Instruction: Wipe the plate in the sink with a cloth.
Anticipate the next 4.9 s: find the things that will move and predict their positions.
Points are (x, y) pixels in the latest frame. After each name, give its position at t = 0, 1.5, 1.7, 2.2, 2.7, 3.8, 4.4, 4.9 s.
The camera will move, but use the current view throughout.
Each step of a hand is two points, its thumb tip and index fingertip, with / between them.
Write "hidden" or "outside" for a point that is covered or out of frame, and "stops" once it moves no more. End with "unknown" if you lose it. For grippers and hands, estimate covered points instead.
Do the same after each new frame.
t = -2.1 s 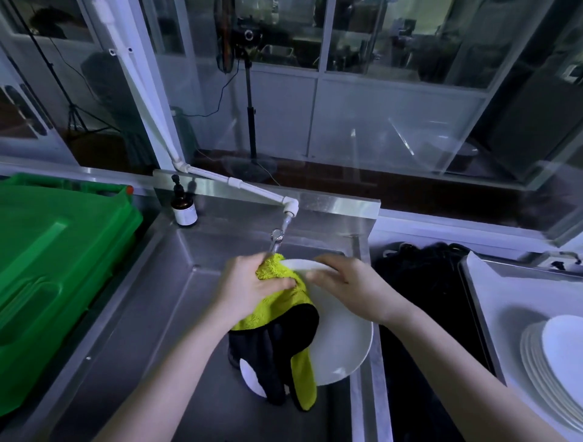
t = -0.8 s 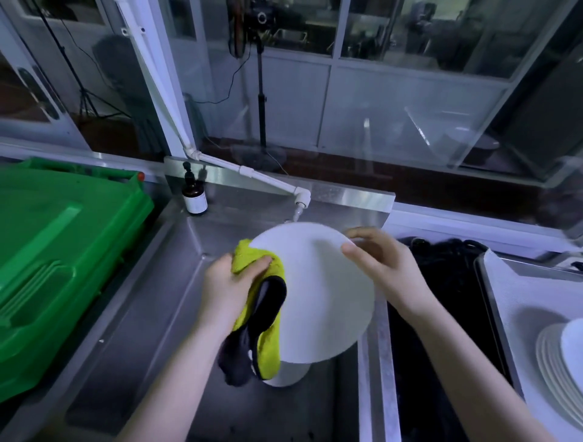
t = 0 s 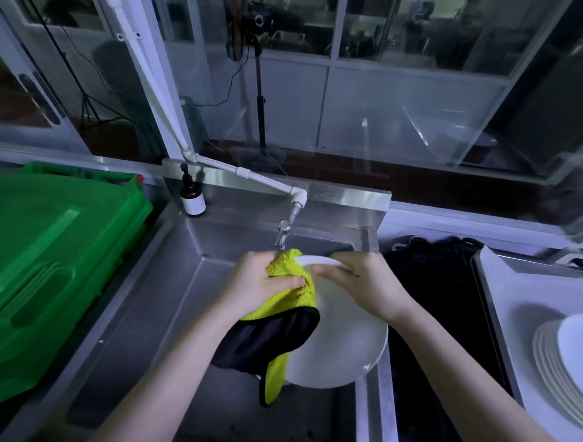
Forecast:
yellow and black cloth: (273, 321) (274, 295) (302, 322) (276, 291) (272, 305) (270, 300) (268, 309) (285, 330)
white plate: (325, 322) (325, 278) (315, 256) (330, 291) (333, 304) (322, 295) (320, 290) (311, 280)
left hand: (305, 280)/(299, 273) (280, 243)/(278, 252) (266, 256)/(274, 270) (303, 248)/(286, 253) (307, 265)/(294, 261) (284, 248)/(274, 259) (282, 251)/(276, 264) (259, 261)/(264, 278)
right hand: (311, 266)/(352, 279) (347, 225)/(379, 254) (369, 241)/(365, 276) (326, 241)/(354, 260) (322, 248)/(359, 265) (329, 237)/(358, 262) (345, 243)/(348, 256) (351, 248)/(347, 272)

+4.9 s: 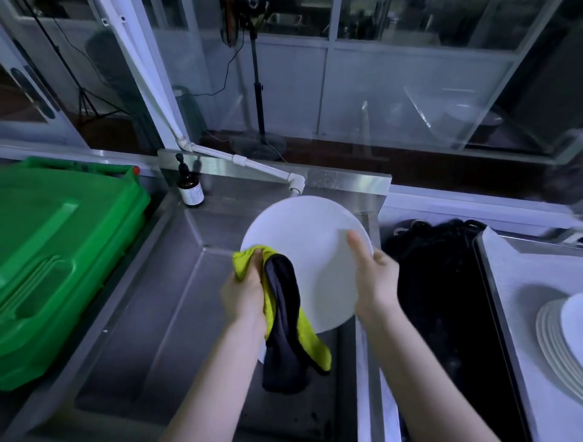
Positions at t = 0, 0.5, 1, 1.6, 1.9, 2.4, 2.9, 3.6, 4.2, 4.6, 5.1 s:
yellow and black cloth: (282, 314) (274, 290) (287, 315) (256, 301) (258, 256) (276, 254) (265, 269) (270, 271) (281, 257) (301, 251) (279, 227)
white plate: (307, 264) (320, 300) (294, 257) (294, 258) (307, 270) (302, 270) (310, 274) (331, 225) (326, 223) (337, 229) (323, 239)
left hand: (254, 247)/(260, 264) (308, 253)/(301, 253) (250, 262)/(256, 275) (238, 239)/(245, 247) (211, 218)/(229, 213) (289, 224)/(284, 188) (270, 228)/(274, 216) (277, 278)/(273, 260) (343, 298)/(342, 257) (335, 296)/(331, 255) (315, 261)/(313, 226)
right hand: (347, 230)/(343, 255) (310, 244)/(335, 255) (342, 242)/(325, 253) (316, 290)/(293, 281) (323, 264)/(321, 280) (322, 263)/(310, 254) (338, 264)/(323, 256) (371, 220)/(356, 207) (352, 224)/(338, 217) (372, 221)/(358, 213) (354, 228)/(338, 220)

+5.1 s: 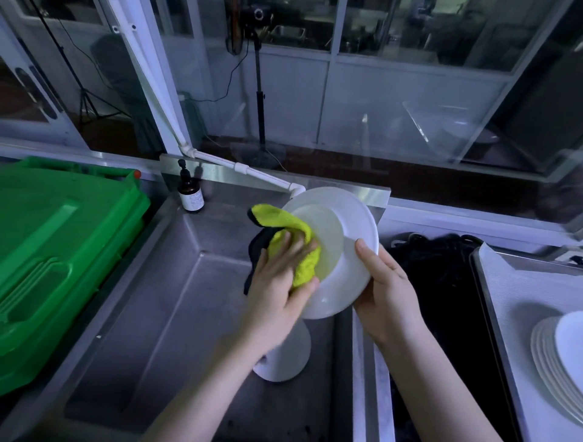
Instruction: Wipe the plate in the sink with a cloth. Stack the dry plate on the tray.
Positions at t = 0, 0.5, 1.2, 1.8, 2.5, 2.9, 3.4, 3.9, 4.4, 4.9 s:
yellow and black cloth: (282, 239) (286, 250) (268, 261) (280, 271) (290, 282) (312, 265) (317, 356) (331, 385) (419, 399) (555, 422)
white plate: (326, 252) (334, 247) (324, 255) (304, 276) (327, 273) (344, 281) (396, 301) (398, 321) (506, 358) outside
left hand: (317, 273)/(316, 238) (310, 275)/(307, 239) (275, 248)/(274, 218) (336, 252)/(334, 219) (318, 264)/(310, 228) (337, 276)/(331, 235) (320, 280)/(321, 277) (344, 311)/(343, 308) (454, 345)/(441, 322) (573, 386)/outside
right hand: (357, 242)/(341, 234) (369, 237)/(353, 226) (366, 243)/(347, 232) (340, 257)/(321, 249) (354, 264)/(338, 256) (374, 272)/(356, 261) (411, 317)/(398, 299) (406, 405)/(401, 343) outside/(580, 394) outside

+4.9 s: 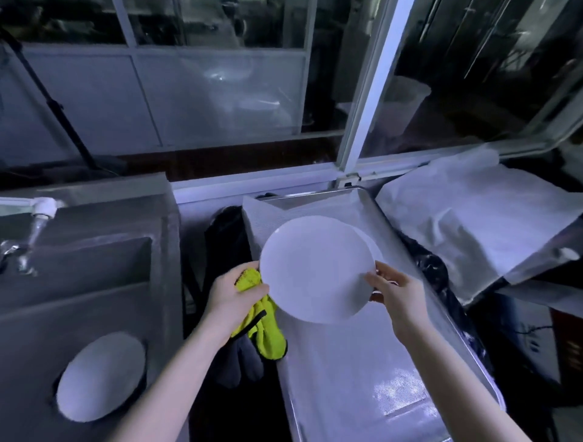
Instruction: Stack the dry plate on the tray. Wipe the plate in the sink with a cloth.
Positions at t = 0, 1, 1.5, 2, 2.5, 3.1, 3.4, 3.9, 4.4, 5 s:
yellow and black cloth: (251, 324) (304, 308) (288, 307) (64, 404) (14, 438) (70, 427) (66, 428) (45, 409) outside outside
white plate: (317, 269) (337, 266) (339, 254) stops
white plate: (101, 376) (101, 376) (101, 376) (101, 376) (101, 376) (102, 372) (104, 373) (85, 360) (50, 352) outside
left hand: (267, 288)/(267, 266) (305, 276)/(300, 253) (286, 276)/(279, 256) (32, 356)/(28, 337) (2, 397)/(6, 374) (61, 393)/(61, 392) (57, 397)/(64, 388) (43, 386)/(52, 376) outside outside
right hand: (366, 279)/(362, 267) (382, 269)/(380, 269) (358, 267)/(357, 250) (144, 334)/(138, 316) (83, 371)/(94, 347) (122, 367)/(140, 345) (122, 367)/(142, 351) (116, 348)/(115, 337) (85, 336)/(83, 324) (22, 330)/(17, 314)

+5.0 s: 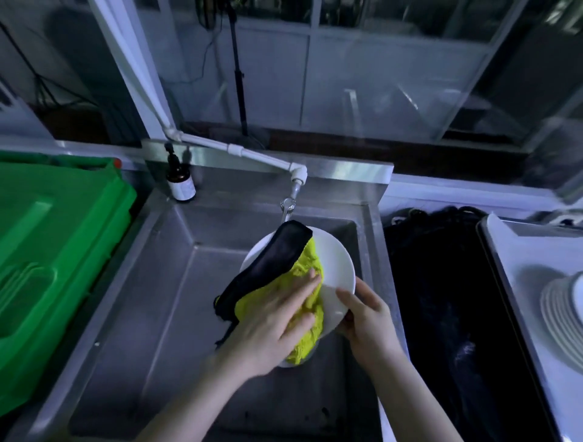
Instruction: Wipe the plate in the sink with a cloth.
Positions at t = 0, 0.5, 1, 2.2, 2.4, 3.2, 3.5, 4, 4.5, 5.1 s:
yellow and black cloth: (275, 283) (265, 271) (273, 273) (276, 270) (280, 283) (277, 285) (297, 272) (273, 308) (276, 320) (256, 318)
white plate: (299, 284) (294, 285) (292, 293) (303, 304) (314, 291) (310, 286) (297, 275) (320, 307) (324, 313) (315, 312)
left hand: (313, 313)/(319, 272) (300, 271)/(300, 233) (324, 289)/(336, 250) (341, 275)/(349, 236) (305, 252)/(328, 225) (292, 262)/(284, 227) (334, 300)/(337, 253) (275, 227)/(279, 206) (297, 269)/(290, 248) (298, 269)/(288, 246)
right hand: (337, 292)/(331, 275) (330, 288)/(323, 266) (333, 300)/(324, 279) (340, 303)/(331, 282) (352, 302)/(343, 283) (349, 294)/(338, 276) (346, 281)/(334, 272) (359, 277)/(346, 261) (338, 251)/(326, 247) (331, 250)/(319, 243)

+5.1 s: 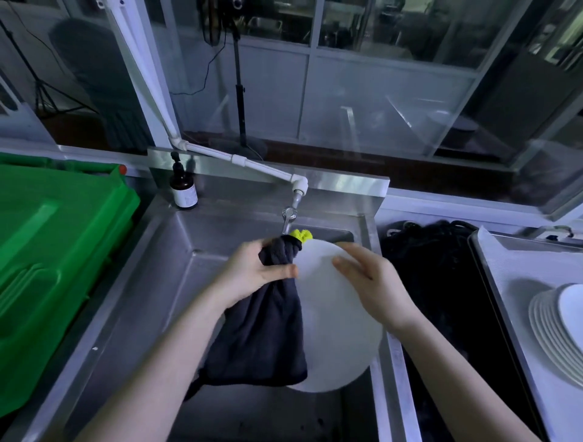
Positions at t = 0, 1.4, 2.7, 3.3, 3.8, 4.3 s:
yellow and black cloth: (261, 321) (265, 322) (278, 313) (292, 312) (272, 310) (266, 318)
white plate: (319, 315) (321, 319) (319, 303) (306, 271) (318, 298) (311, 303)
left hand: (303, 274)/(294, 252) (303, 281)/(293, 266) (289, 267)/(277, 261) (262, 259)/(257, 268) (280, 256)/(271, 261) (284, 263)/(270, 268)
right hand: (335, 256)/(324, 250) (318, 255)/(352, 273) (337, 249)/(369, 274) (355, 254)/(356, 273) (335, 243)/(355, 274) (333, 244)/(336, 249)

